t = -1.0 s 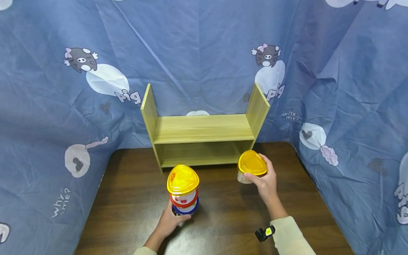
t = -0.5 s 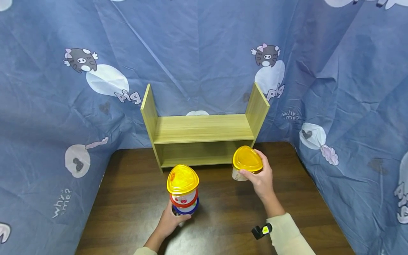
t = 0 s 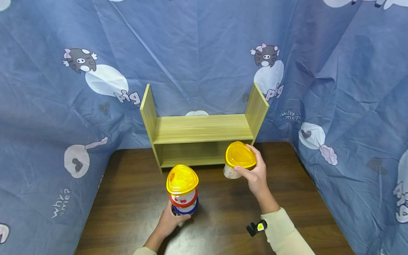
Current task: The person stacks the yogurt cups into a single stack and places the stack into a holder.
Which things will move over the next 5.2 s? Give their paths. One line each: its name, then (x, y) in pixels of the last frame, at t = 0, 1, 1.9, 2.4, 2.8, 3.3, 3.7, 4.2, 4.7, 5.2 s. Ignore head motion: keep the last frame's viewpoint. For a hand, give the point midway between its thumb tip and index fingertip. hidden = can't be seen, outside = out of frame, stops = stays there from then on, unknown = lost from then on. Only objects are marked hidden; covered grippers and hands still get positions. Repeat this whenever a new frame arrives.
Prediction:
yogurt cup with yellow lid: (239, 159) (204, 153) (182, 160) (180, 163) (180, 163) stops
right hand: (238, 155) (204, 148) (182, 153) (179, 155) (179, 156) (179, 158) stops

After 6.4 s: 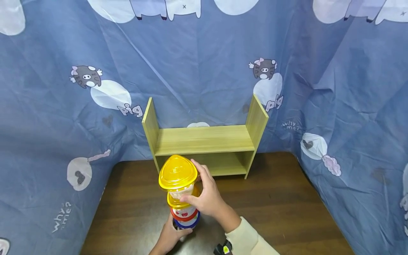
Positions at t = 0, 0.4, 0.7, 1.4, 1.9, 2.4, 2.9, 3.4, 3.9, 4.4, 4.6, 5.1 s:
yogurt cup with yellow lid: (178, 178) (179, 178) (179, 178) (178, 176) (178, 177) (177, 177) (175, 176) (171, 170) (172, 168) (172, 165) (175, 164) (177, 158)
stack of three yogurt cups with blue, red and yellow lids: (184, 212) (184, 213) (184, 212) (184, 211) (184, 212) (184, 211) (183, 210) (182, 206) (182, 205) (182, 201) (182, 200) (183, 194)
left hand: (186, 212) (186, 212) (186, 213) (186, 212) (187, 213) (187, 213) (187, 212) (186, 210) (186, 208) (186, 205) (186, 204) (187, 200)
right hand: (186, 175) (198, 176) (219, 173) (257, 142) (249, 139) (248, 143) stops

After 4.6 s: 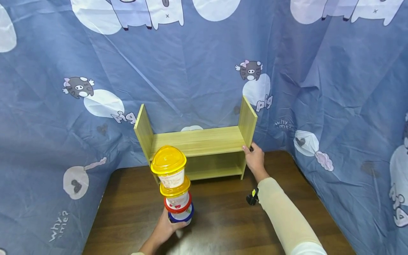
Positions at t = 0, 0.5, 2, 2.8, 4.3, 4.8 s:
yogurt cup with yellow lid: (170, 167) (171, 161) (182, 145) (191, 134) (193, 110) (193, 99)
stack of three yogurt cups with blue, red and yellow lids: (178, 203) (179, 196) (187, 184) (193, 177) (192, 159) (192, 151)
left hand: (182, 207) (183, 202) (189, 192) (193, 186) (191, 171) (191, 165)

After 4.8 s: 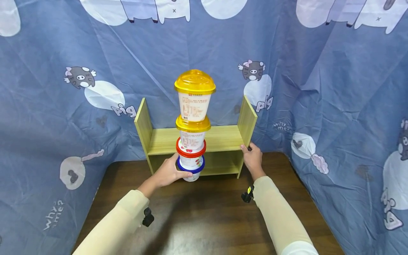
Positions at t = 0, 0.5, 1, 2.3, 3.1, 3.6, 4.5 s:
yogurt cup with yellow lid: (194, 96) (190, 80) (187, 73) (194, 64) (190, 63) stops
stack of three yogurt cups with blue, red and yellow lids: (191, 148) (188, 137) (186, 132) (194, 119) (193, 116) (195, 114) (195, 112)
left hand: (190, 161) (188, 152) (185, 147) (195, 134) (194, 131) (196, 129) (195, 126)

